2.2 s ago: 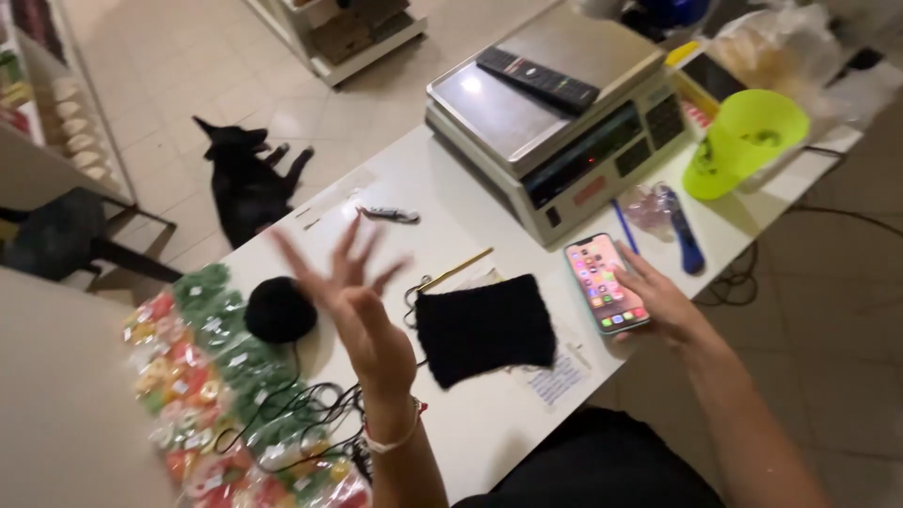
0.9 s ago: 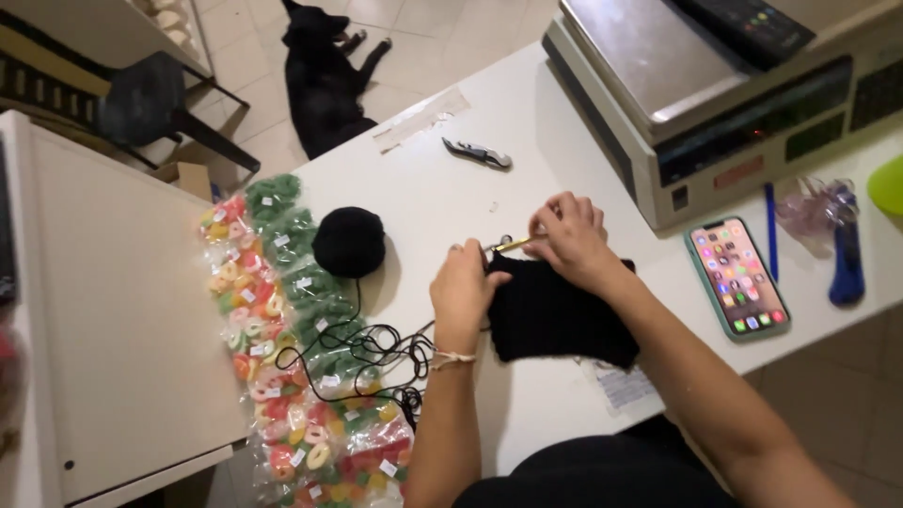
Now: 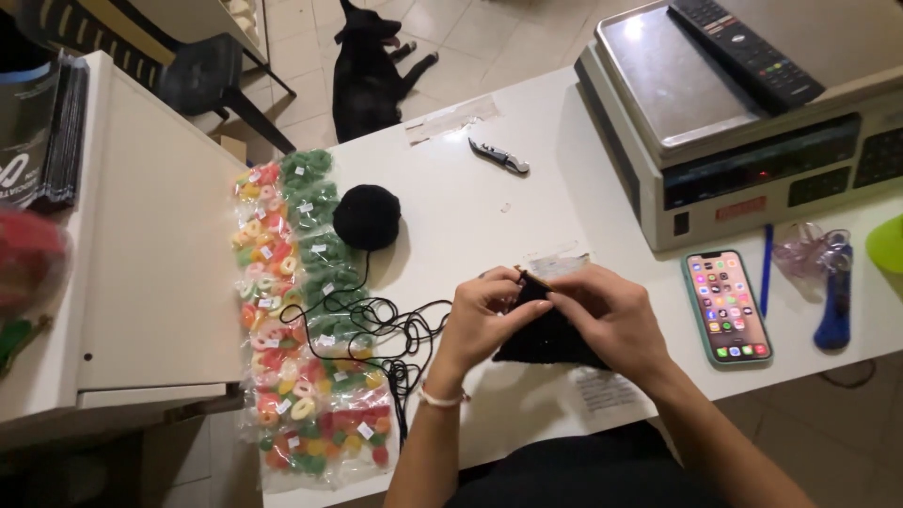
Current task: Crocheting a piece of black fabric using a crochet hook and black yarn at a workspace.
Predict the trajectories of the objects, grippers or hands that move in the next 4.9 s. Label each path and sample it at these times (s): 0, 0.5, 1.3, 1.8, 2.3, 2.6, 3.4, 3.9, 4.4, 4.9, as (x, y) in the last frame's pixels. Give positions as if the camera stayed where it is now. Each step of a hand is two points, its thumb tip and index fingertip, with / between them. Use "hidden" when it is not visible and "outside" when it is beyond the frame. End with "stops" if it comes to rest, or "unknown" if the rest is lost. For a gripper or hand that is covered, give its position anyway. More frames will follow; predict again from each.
black crocheted fabric: (547, 327) (612, 328) (688, 338) (667, 312) (594, 366) (620, 395) (643, 434) (655, 444) (656, 445) (650, 427)
gold crochet hook: (543, 282) (639, 312) (715, 306) (701, 294) (659, 313) (678, 325) (769, 335) (806, 349) (856, 442) (756, 458)
left hand: (553, 310)/(525, 318) (607, 349)/(633, 323) (673, 337)/(674, 337) (687, 313)/(693, 312) (603, 315)/(600, 308) (620, 340)/(625, 331) (659, 382)/(664, 371) (662, 386)/(669, 373) (658, 382)/(673, 360) (651, 372)/(652, 359)
right hand: (544, 300)/(542, 284) (632, 329)/(632, 299) (692, 316)/(682, 300) (690, 306)/(684, 290) (643, 330)/(635, 299) (690, 337)/(681, 313) (774, 301)/(751, 308) (795, 311)/(795, 307) outside/(805, 416) (684, 403)/(729, 422)

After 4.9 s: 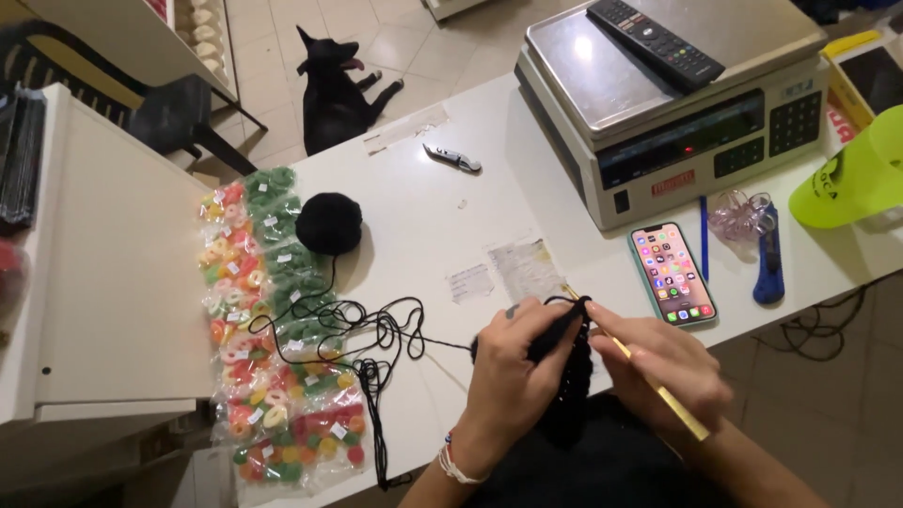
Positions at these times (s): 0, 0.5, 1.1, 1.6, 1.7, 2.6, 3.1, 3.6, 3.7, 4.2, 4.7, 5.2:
black crocheted fabric: (567, 364) (572, 371) (564, 371) (553, 350) (567, 366) (538, 391) (533, 395) (546, 387) (548, 385) (557, 384) (555, 359) (563, 359)
gold crochet hook: (635, 361) (660, 308) (643, 304) (634, 355) (637, 328) (659, 289) (678, 311) (645, 301) (644, 304) (710, 345) (653, 378) (661, 373)
left hand: (576, 325)/(576, 313) (591, 339)/(591, 325) (589, 337)/(591, 318) (580, 315)/(580, 300) (584, 336)/(582, 300) (560, 383)/(559, 383) (559, 387)/(579, 392) (582, 379)/(594, 363) (590, 371)/(597, 366) (591, 357)/(599, 340) (578, 321)/(570, 323) (577, 314)/(582, 286)
right hand: (598, 342)/(629, 348) (648, 312)/(655, 308) (635, 306)/(658, 305) (589, 348)/(626, 351) (621, 334)/(647, 337) (652, 294)/(662, 281) (652, 319)/(678, 305) (651, 289)/(660, 305) (640, 295)/(660, 310) (661, 333)/(704, 333) (606, 358)/(645, 368) (628, 364)/(654, 369)

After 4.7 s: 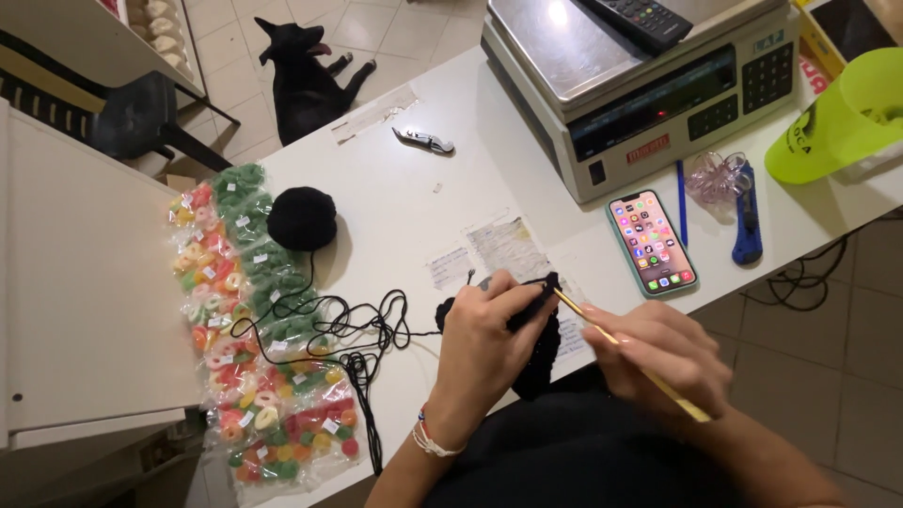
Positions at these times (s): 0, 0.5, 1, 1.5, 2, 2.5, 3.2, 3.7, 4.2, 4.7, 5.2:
black crocheted fabric: (533, 339) (540, 339) (558, 319) (550, 338) (550, 340) (546, 333) (526, 396) (539, 371) (532, 358) (535, 330) (530, 334)
gold crochet hook: (628, 353) (637, 345) (607, 321) (642, 275) (630, 267) (611, 306) (625, 267) (643, 275) (603, 376) (597, 297) (628, 270)
left hand: (553, 298)/(546, 301) (552, 292)/(555, 263) (560, 288)/(553, 265) (556, 298)/(564, 289) (559, 302)/(561, 294) (565, 294)/(570, 268) (549, 389)/(579, 381) (571, 343)/(573, 341) (544, 304)/(542, 298) (558, 306)/(555, 280) (537, 297)/(545, 274)
right hand: (581, 336)/(619, 344) (605, 339)/(630, 343) (596, 317)/(582, 304) (617, 277)/(647, 270) (614, 266)/(638, 264) (581, 305)/(584, 294) (627, 259)/(626, 254) (624, 267)/(639, 268) (562, 360)/(587, 359) (569, 303)/(595, 299) (606, 270)/(628, 269)

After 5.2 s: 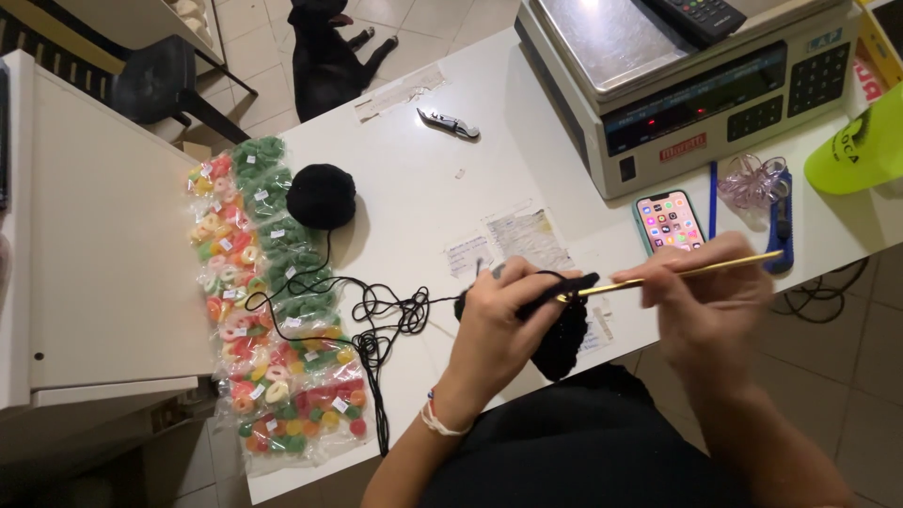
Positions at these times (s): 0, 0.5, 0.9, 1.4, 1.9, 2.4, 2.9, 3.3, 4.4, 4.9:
black crocheted fabric: (557, 332) (553, 312) (564, 365) (550, 385) (551, 363) (549, 334) (581, 304) (566, 316) stops
gold crochet hook: (670, 275) (617, 320) (664, 287) (662, 268) (705, 311) (616, 366) (663, 272) (680, 281) (686, 262) (714, 301)
left hand: (567, 295)/(578, 272) (577, 285)/(572, 270) (586, 352)/(603, 329) (567, 377)/(575, 365) (588, 326)/(590, 316) (565, 280)/(555, 289) (570, 293)/(563, 290) (563, 293)/(559, 290) (569, 285)/(570, 266) (569, 284)/(565, 271)
right hand: (646, 273)/(670, 273) (573, 323)/(601, 312) (647, 293)/(668, 278) (657, 258)/(662, 264) (654, 304)/(694, 295) (579, 351)/(612, 356) (640, 266)/(665, 265) (636, 269)/(665, 271) (683, 249)/(699, 257) (689, 283)/(715, 286)

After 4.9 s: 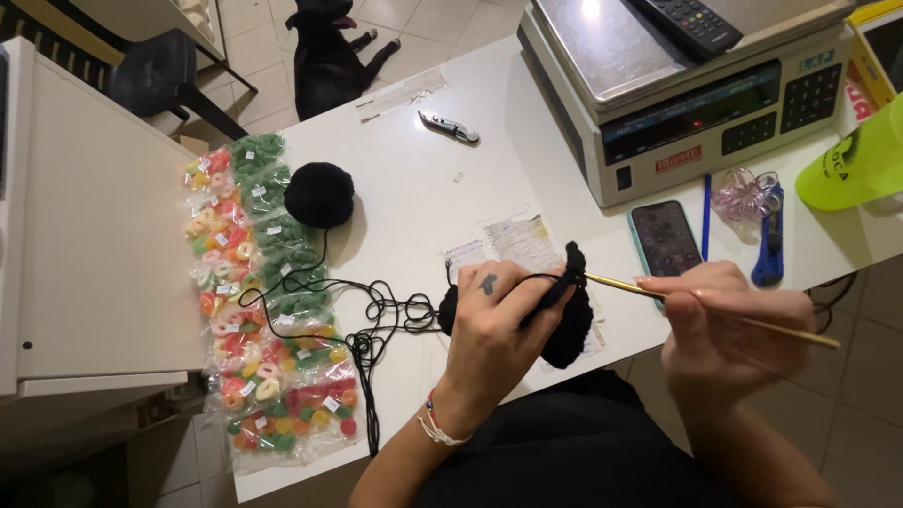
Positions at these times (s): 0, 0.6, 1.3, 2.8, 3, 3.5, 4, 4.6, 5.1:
black crocheted fabric: (562, 319) (566, 325) (574, 335) (581, 347) (579, 344) (577, 330) (581, 344) (563, 412) (612, 346)
gold crochet hook: (708, 309) (720, 293) (726, 302) (715, 307) (709, 307) (700, 335) (637, 325) (674, 278) (644, 296)
left hand: (566, 288)/(563, 276) (568, 296)/(565, 283) (574, 305)/(571, 291) (574, 319)/(568, 301) (576, 318)/(574, 296) (580, 300)/(580, 274) (586, 322)/(583, 288) (594, 410)/(531, 396) (622, 323)/(595, 327)
right hand: (684, 291)/(710, 294) (699, 278)/(720, 285) (699, 283)/(728, 291) (703, 300)/(723, 295) (693, 305)/(714, 296) (658, 326)/(693, 322) (609, 339)/(634, 331) (681, 269)/(671, 265) (651, 290)/(634, 301)

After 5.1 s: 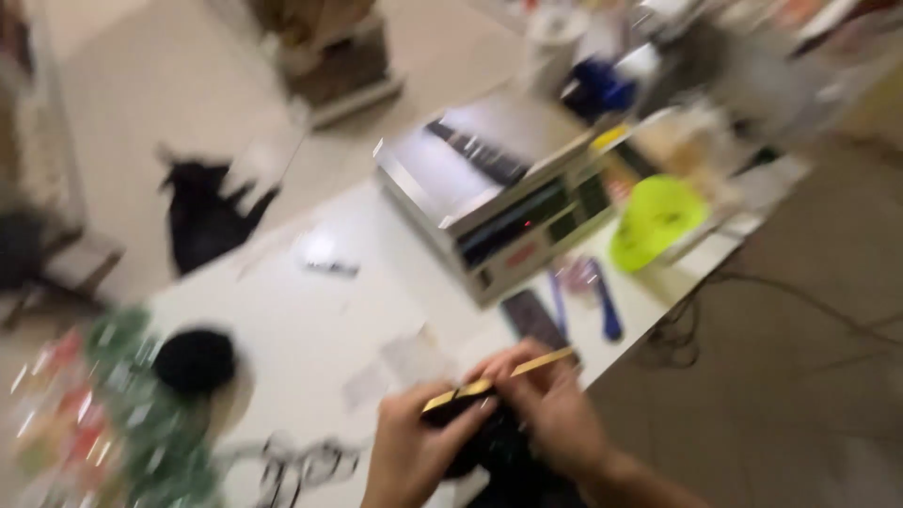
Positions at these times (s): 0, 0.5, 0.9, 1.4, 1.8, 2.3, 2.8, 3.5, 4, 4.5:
black crocheted fabric: (487, 430) (499, 403) (474, 412) (473, 410) (465, 414) (484, 417) (489, 347) (479, 391) (458, 406) (457, 388)
gold crochet hook: (497, 378) (508, 352) (532, 322) (549, 354) (509, 404) (582, 348) (588, 345) (535, 295) (519, 302) (510, 315)
left hand: (493, 405)/(474, 416) (451, 386)/(468, 380) (446, 370)/(461, 373) (444, 375)/(458, 359) (455, 382)/(458, 365) (476, 384)/(481, 368) (503, 322)/(493, 318) (483, 371)/(490, 362) (468, 377)/(477, 370) (463, 357)/(452, 359)
right hand: (498, 373)/(493, 384) (497, 359)/(499, 351) (534, 313)/(523, 324) (517, 366)/(538, 351) (474, 392)/(495, 391) (553, 345)/(574, 341) (554, 344)/(578, 336) (528, 298)/(532, 295) (521, 293)/(518, 296) (507, 313)/(503, 319)

